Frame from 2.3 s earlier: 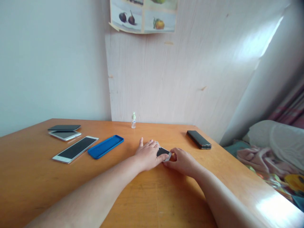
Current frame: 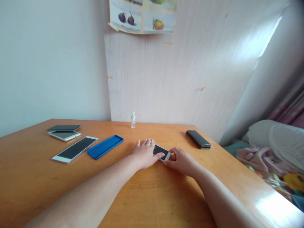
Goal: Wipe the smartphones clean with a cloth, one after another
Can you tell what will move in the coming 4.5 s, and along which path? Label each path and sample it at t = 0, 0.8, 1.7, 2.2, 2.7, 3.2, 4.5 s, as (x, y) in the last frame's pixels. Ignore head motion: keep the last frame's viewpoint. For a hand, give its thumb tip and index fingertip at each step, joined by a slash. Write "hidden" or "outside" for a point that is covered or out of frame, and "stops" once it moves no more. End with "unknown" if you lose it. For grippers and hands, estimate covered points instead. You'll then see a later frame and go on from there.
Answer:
small gray-white cloth: (153, 144) (167, 154) (153, 146) (155, 147) (161, 150) (167, 153) hidden
left hand: (165, 155)/(156, 143) (180, 173)/(169, 153) (169, 164)/(156, 146) (169, 165)/(157, 146) (173, 168)/(162, 148) (176, 171)/(167, 151) (155, 149)/(160, 150)
right hand: (165, 163)/(170, 157) (166, 162)/(171, 158) (165, 163)/(170, 157) (165, 163)/(170, 157) (166, 163)/(170, 157) (165, 162)/(171, 157) (165, 153)/(169, 160)

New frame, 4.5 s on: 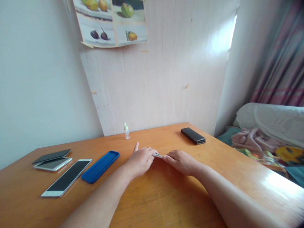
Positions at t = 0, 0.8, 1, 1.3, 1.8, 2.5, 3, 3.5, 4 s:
small gray-white cloth: hidden (157, 150) (156, 148) (159, 150) (151, 148) (157, 150) (155, 149) (148, 147) (162, 150)
left hand: (153, 157)/(159, 156) (155, 147)/(159, 143) (153, 149)/(160, 146) (157, 153)/(163, 148) (150, 151)/(155, 144) (154, 154)/(159, 146) (155, 152)/(158, 147) (146, 148)/(150, 143) (159, 156)/(162, 149)

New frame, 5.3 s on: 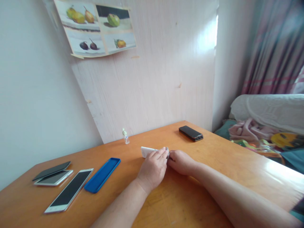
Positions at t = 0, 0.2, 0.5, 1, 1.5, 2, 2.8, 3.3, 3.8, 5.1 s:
white smartphone: (150, 152) (157, 156) (159, 155) (156, 156) (148, 152) (160, 155) (148, 152) (156, 155) (160, 156) (150, 152)
small gray-white cloth: (167, 152) (149, 149) (155, 150) (147, 147) (166, 152) (157, 149) (163, 151) (145, 146) (156, 149) (165, 152)
left hand: (165, 160)/(169, 152) (149, 151)/(151, 146) (154, 154)/(156, 147) (148, 151)/(149, 145) (165, 160)/(167, 150) (158, 156)/(159, 147) (162, 158)/(164, 148) (146, 152)/(147, 143) (156, 154)/(157, 146) (163, 159)/(165, 149)

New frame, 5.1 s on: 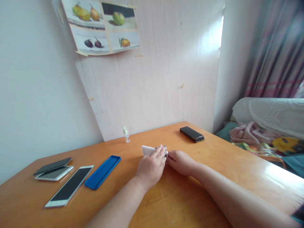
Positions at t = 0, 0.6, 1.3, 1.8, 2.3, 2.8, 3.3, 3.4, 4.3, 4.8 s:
white smartphone: (150, 151) (156, 154) (157, 159) (158, 161) (164, 160) (161, 160) (161, 160) (162, 160) (156, 159) (155, 160)
small gray-white cloth: (165, 151) (143, 147) (145, 154) (149, 153) (161, 156) (152, 154) (151, 154) (154, 154) (162, 157) (166, 158)
left hand: (163, 159)/(165, 149) (143, 150)/(144, 144) (143, 155)/(147, 153) (145, 154)/(147, 149) (162, 161)/(164, 156) (165, 163)/(154, 153) (164, 162)/(152, 152) (167, 164)/(155, 152) (174, 168)/(164, 154) (178, 170)/(165, 155)
right hand: (166, 159)/(168, 164) (165, 159)/(170, 164) (168, 159)/(169, 157) (168, 160)/(168, 157) (168, 169)/(167, 157) (167, 169)/(168, 158) (168, 168)/(167, 157) (168, 168)/(168, 157) stops

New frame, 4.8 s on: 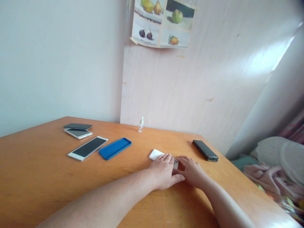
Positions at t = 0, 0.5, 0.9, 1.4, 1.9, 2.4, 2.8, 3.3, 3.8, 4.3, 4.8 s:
white smartphone: (161, 158) (163, 159) (165, 159) (170, 163) (162, 157) (162, 157) (168, 160) (166, 160) (168, 160) (162, 154) (163, 156)
small gray-white cloth: (174, 161) (169, 158) (156, 149) (165, 154) (172, 159) (174, 162) (162, 151) (159, 149) (168, 153) (174, 159) (172, 161)
left hand: (184, 177)/(173, 157) (184, 177)/(171, 157) (170, 162)/(157, 148) (180, 172)/(165, 153) (187, 180)/(173, 159) (190, 184)/(174, 160) (176, 167)/(164, 152) (169, 158)/(161, 150) (177, 167)/(171, 155) (183, 174)/(176, 161) (180, 175)/(172, 160)

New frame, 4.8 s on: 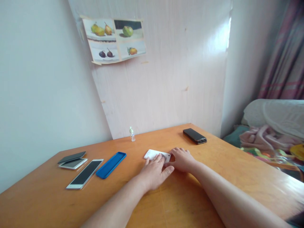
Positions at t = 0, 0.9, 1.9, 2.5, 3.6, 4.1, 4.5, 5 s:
white smartphone: (157, 156) (157, 156) (156, 155) (153, 155) (166, 163) (165, 161) (160, 162) (158, 162)
small gray-white cloth: (163, 158) (154, 155) (167, 157) (162, 157) (169, 155) (173, 154) (162, 157) (159, 157)
left hand: (172, 168)/(166, 157) (165, 167)/(157, 155) (173, 171)/(169, 157) (162, 159)/(161, 153) (160, 171)/(159, 159) (164, 172)/(158, 161) (163, 170)/(156, 162) (162, 169)/(155, 162)
right hand: (167, 163)/(170, 157) (167, 165)/(168, 157) (167, 164)/(169, 159) (168, 165)/(169, 158) (171, 153)/(171, 156) (176, 154)/(173, 154) (164, 161)/(162, 158) (159, 163)/(158, 157)

